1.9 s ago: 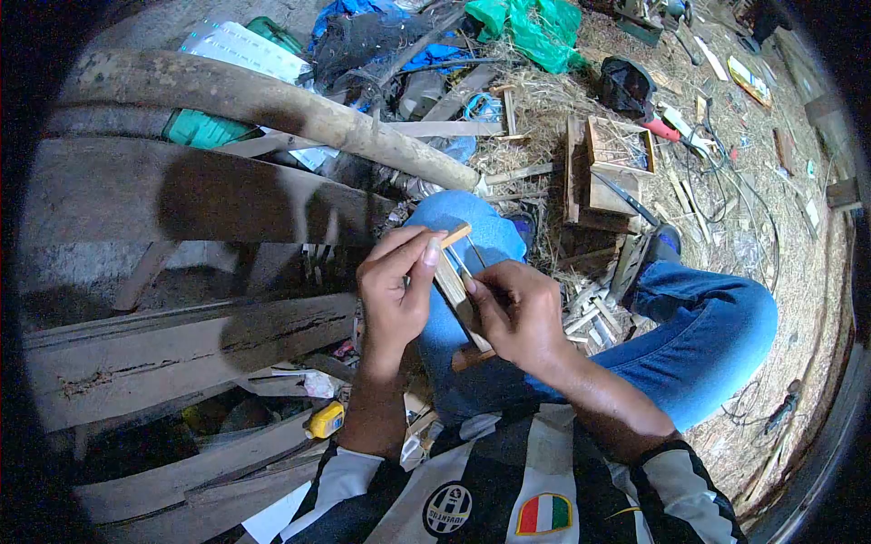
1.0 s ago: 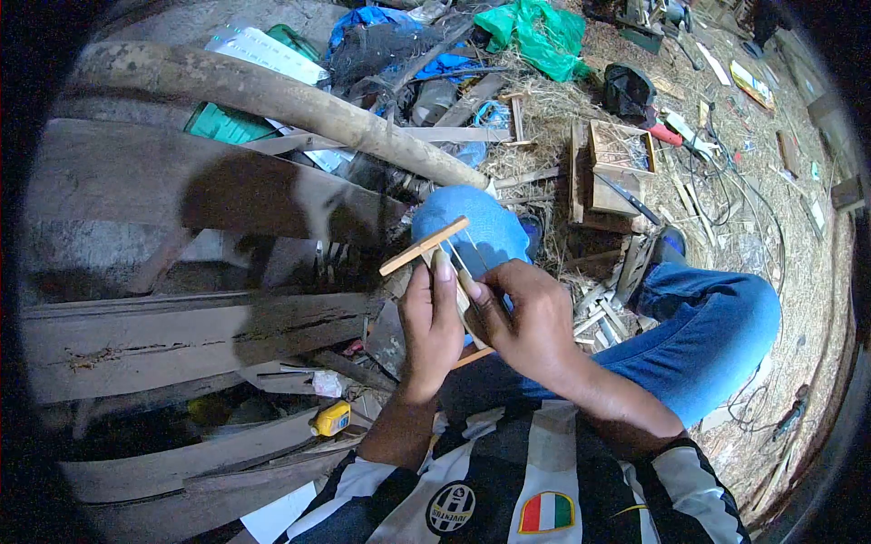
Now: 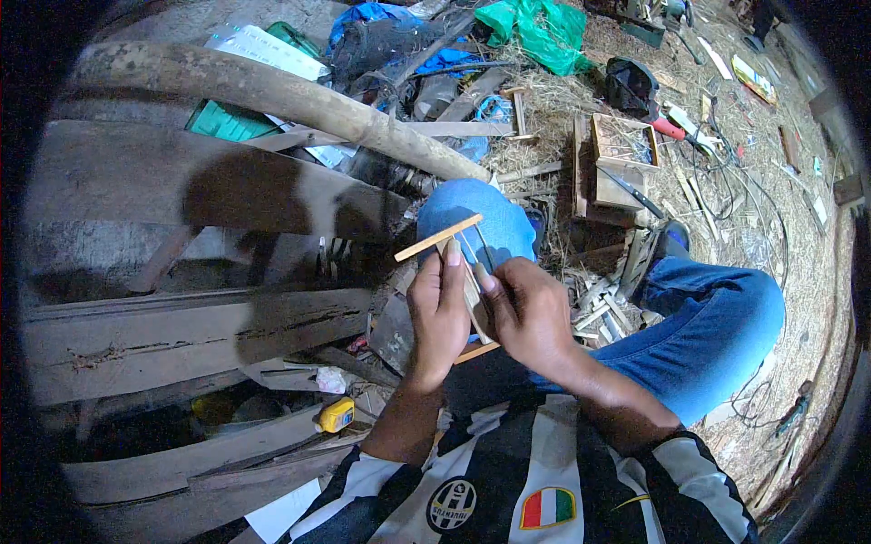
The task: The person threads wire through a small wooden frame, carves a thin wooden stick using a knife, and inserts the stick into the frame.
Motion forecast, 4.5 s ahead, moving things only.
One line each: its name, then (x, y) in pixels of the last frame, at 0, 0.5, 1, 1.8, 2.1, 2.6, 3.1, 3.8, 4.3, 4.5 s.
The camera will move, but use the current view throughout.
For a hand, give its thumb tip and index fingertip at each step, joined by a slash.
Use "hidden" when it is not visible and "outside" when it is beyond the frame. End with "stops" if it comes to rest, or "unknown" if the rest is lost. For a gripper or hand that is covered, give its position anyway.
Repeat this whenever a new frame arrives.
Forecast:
small H-shaped wooden frame: (465, 292) (458, 283) (451, 259) stops
thin wooden stick: (493, 267) (496, 275) (516, 277) (538, 225) (538, 215) (520, 208) (509, 202) (579, 181) (618, 204) (618, 208)
knife with black handle: (634, 193) (634, 193) (634, 193) (634, 193) (629, 186) (627, 187) (619, 141) (641, 109) (652, 143) (657, 144)
left hand: (447, 250)/(468, 254) (434, 242)/(453, 260) (443, 230)/(429, 257) (530, 197)/(536, 200) (524, 188)/(531, 192) (505, 181)/(511, 190) (483, 182)/(489, 186) (546, 202)/(546, 195) (615, 209)/(605, 197) (616, 222)/(612, 205)
right hand: (487, 279)/(501, 285) (504, 286)/(513, 294) (514, 273)/(512, 291) (601, 172)/(589, 194) (638, 191)/(651, 178) (641, 198)/(641, 184) (610, 161)/(616, 158) (608, 121)/(608, 140) (638, 151)/(630, 157) (639, 152)/(638, 170)

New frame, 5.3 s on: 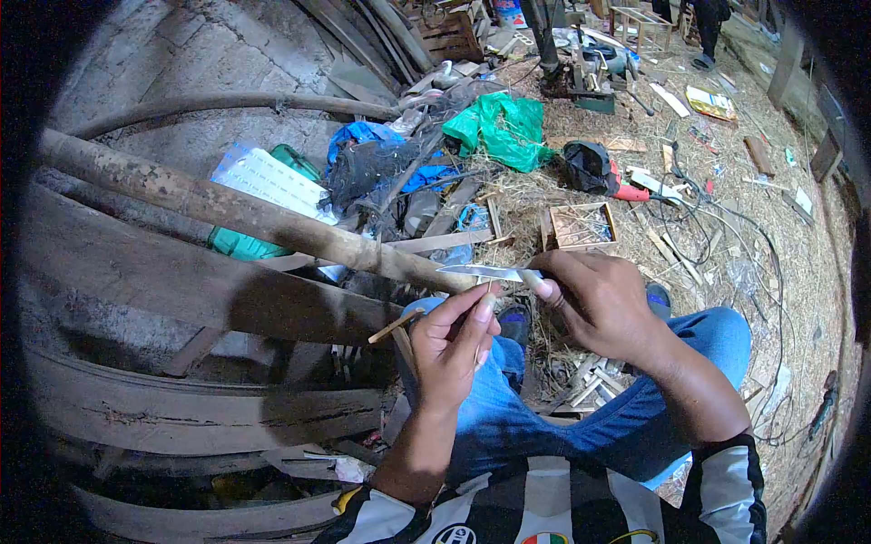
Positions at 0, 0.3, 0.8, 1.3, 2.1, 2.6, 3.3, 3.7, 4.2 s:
thin wooden stick: (483, 320) (485, 320) (472, 301) (461, 294) (485, 293) (558, 289) (519, 291) stops
knife with black handle: (517, 275) (517, 278) (518, 280) (516, 292) (577, 236) (587, 250) (539, 279) stops
left hand: (486, 306)/(491, 285) (488, 302)/(495, 282) (478, 294)/(487, 283) (490, 286)/(487, 288) (493, 276)/(525, 281) (554, 303)/(555, 287) (516, 295)/(520, 278) stops
right hand: (544, 289)/(549, 274) (541, 289)/(554, 275) (542, 295)/(561, 277) (540, 307)/(557, 293) (571, 262)/(585, 251) (560, 258)/(568, 273) (562, 294)/(565, 273) (561, 298)/(571, 282) (561, 292)/(573, 280)

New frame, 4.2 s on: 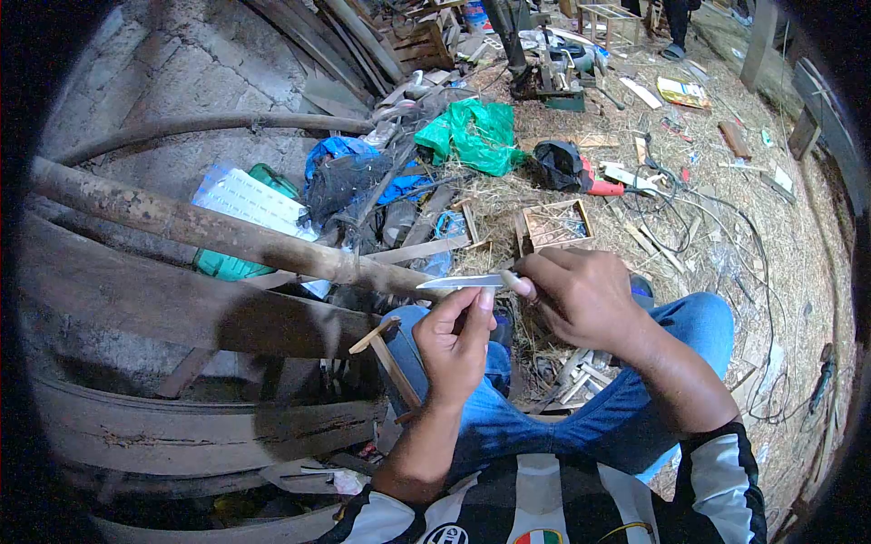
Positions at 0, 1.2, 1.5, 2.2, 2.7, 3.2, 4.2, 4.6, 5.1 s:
knife with black handle: (499, 280) (521, 239) (498, 285) (496, 287) (526, 231) (516, 246) (512, 257) (500, 283) (511, 264)
right hand: (524, 289)/(535, 276) (542, 256)/(547, 245) (517, 294)/(529, 280) (516, 294)/(525, 281) (541, 246)/(548, 238) (535, 258)/(540, 249) (532, 268)/(536, 257) (523, 292)/(520, 277) (531, 265)/(539, 257)

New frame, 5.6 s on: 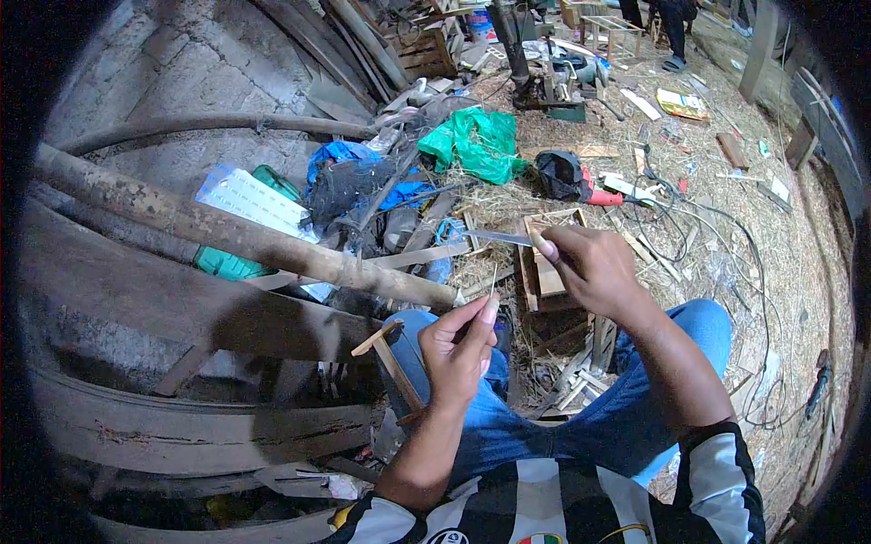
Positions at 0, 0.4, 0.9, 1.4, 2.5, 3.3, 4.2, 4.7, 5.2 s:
thin wooden stick: (491, 298) (491, 296) (489, 297) (491, 299) (487, 298) (487, 300) (467, 282) (483, 290) (532, 296)
knife with black handle: (531, 241) (508, 283) (505, 286) (530, 245) (510, 279) (526, 249) (523, 276) (567, 225) (566, 210)
left hand: (491, 312)/(490, 296) (492, 307)/(491, 292) (491, 307)/(485, 291) (494, 310)/(491, 295) (488, 307)/(488, 292) (491, 311)/(485, 296) (467, 273)/(475, 282) (454, 293)/(472, 291) (522, 333)/(521, 320)
right hand: (544, 255)/(546, 246) (525, 287)/(528, 277) (521, 292)/(527, 282) (544, 251)/(547, 245) (527, 287)/(528, 274) (542, 257)/(544, 248) (499, 300)/(505, 305) (531, 251)/(541, 266) (529, 239)/(540, 242)

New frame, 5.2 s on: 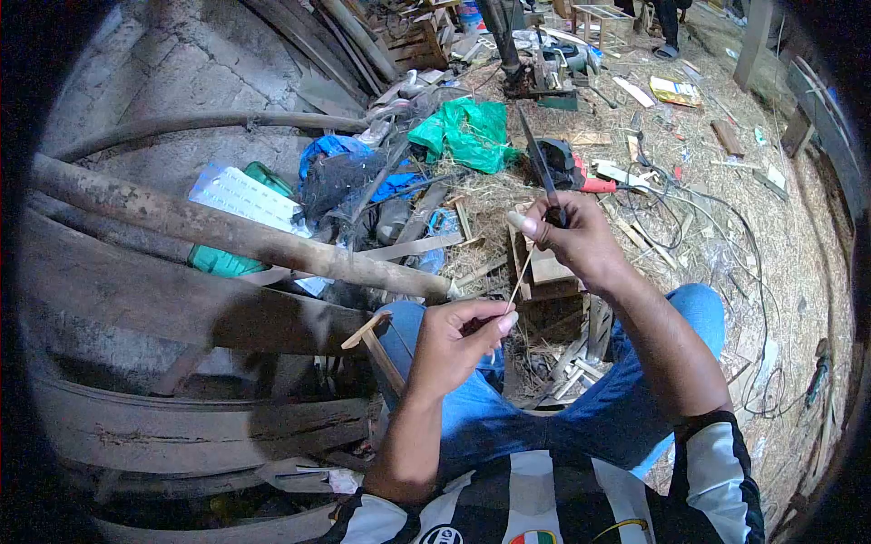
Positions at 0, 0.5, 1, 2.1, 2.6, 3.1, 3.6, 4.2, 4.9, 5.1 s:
thin wooden stick: (519, 283) (476, 242) (481, 242) (479, 242) (482, 243) (482, 243) (483, 247) (487, 251) (499, 274) (507, 278)
knife with black handle: (551, 194) (492, 287) (491, 291) (488, 290) (490, 287) (488, 292) (492, 282) (493, 278) (552, 199) (568, 190)
left hand: (510, 320)/(509, 308) (482, 298)/(484, 290) (480, 303)/(486, 294) (482, 302)/(485, 292) (482, 304)/(483, 293) (479, 304)/(479, 293) (477, 304)/(476, 291) (478, 307)/(475, 295) (486, 322)/(480, 309) (490, 322)/(484, 311)
right hand: (513, 224)/(526, 227) (512, 294)/(519, 281) (510, 298)/(518, 281) (505, 297)/(511, 281) (510, 294)/(514, 276) (507, 297)/(511, 282) (509, 287)/(514, 273) (506, 282)/(514, 271) (525, 233)/(528, 217) (527, 223)/(538, 219)

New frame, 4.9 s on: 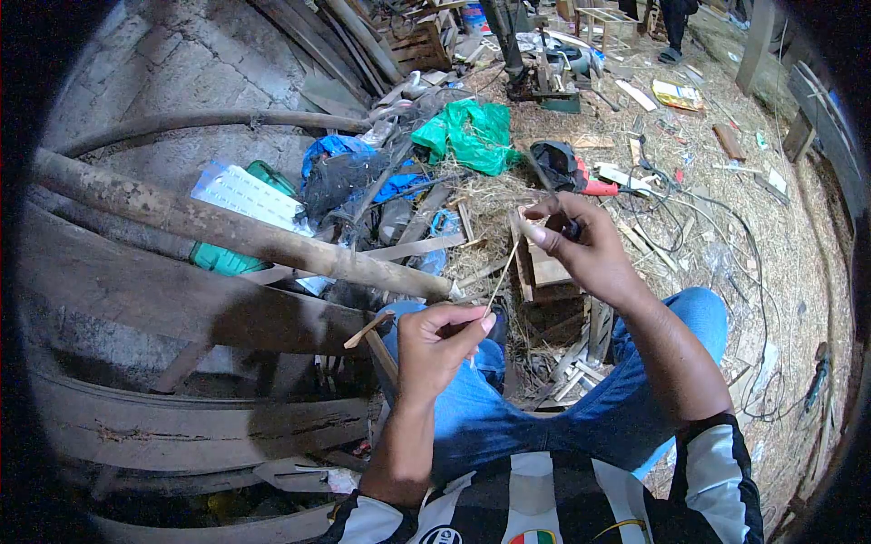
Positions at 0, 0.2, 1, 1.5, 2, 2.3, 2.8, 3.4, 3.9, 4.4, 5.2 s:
thin wooden stick: (504, 275) (511, 278) (479, 246) (487, 247) (488, 247) (482, 252) (487, 261) (492, 271) (524, 277) (493, 251) (485, 258)
knife with black handle: (557, 201) (572, 192) (487, 296) (492, 290) (491, 289) (505, 260) (501, 272) (516, 230) (554, 207) (498, 286) (492, 283)
left hand: (489, 322)/(483, 309) (493, 322)/(487, 311) (473, 307)/(475, 297) (478, 312)/(479, 301) (483, 310)/(482, 297) (476, 307)/(474, 295) (480, 315)/(478, 304) (482, 321)/(482, 311) (514, 309)/(511, 297) (489, 295)/(489, 285) (480, 300)/(478, 288)
right hand: (530, 234)/(532, 219) (532, 224)/(542, 221) (505, 302)/(513, 290) (507, 294)/(519, 284) (506, 293)/(520, 284) (519, 268)/(530, 263) (508, 274)/(520, 270) (521, 242)/(531, 243) (523, 223)/(542, 244) (513, 291)/(523, 281) (509, 284)/(517, 275)

